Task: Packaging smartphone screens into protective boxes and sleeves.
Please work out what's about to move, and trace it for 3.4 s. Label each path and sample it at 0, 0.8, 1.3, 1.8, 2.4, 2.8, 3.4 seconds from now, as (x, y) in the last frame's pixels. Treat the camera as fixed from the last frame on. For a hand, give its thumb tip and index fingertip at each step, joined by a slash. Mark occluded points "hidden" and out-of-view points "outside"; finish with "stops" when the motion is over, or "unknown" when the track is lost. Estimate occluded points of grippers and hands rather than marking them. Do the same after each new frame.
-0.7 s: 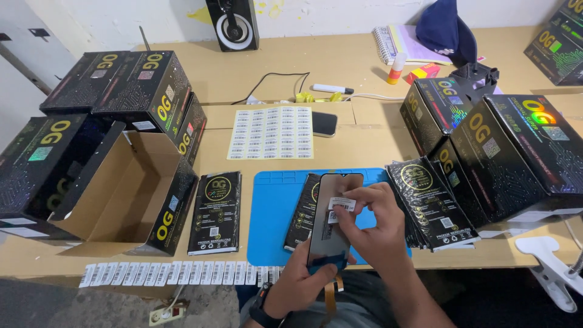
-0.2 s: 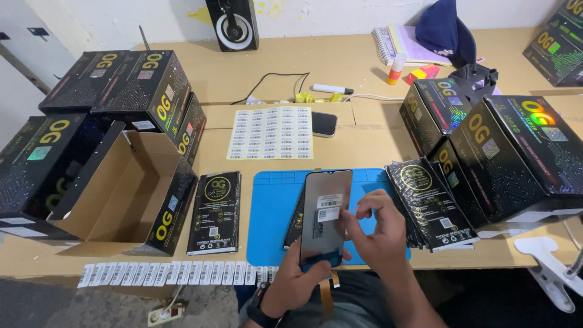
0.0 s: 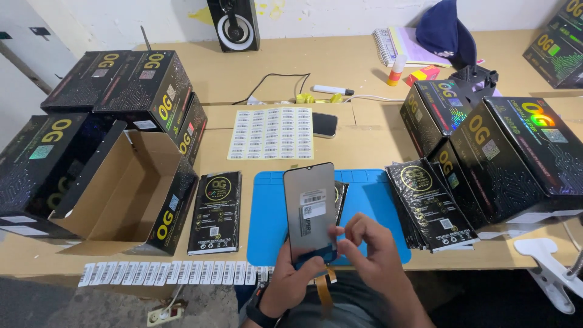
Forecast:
smartphone screen with black OG film and orange flex cable: (312, 215) (327, 218) (397, 245) (468, 253) (459, 257) (455, 257) (448, 256)
black OG protective sleeve: (338, 205) (338, 205) (338, 205) (328, 226) (324, 245) (321, 245) (328, 259)
left hand: (322, 254)/(321, 226) (328, 262)/(335, 221) (368, 281)/(368, 226) (313, 262)/(332, 214) (336, 272)/(335, 216) (333, 268)/(332, 216) (344, 277)/(345, 231)
right hand: (340, 239)/(356, 247) (389, 286)/(352, 247) (376, 258)/(379, 232) (439, 266)/(455, 226) (434, 274)/(445, 234) (431, 275)/(445, 232) (422, 274)/(432, 232)

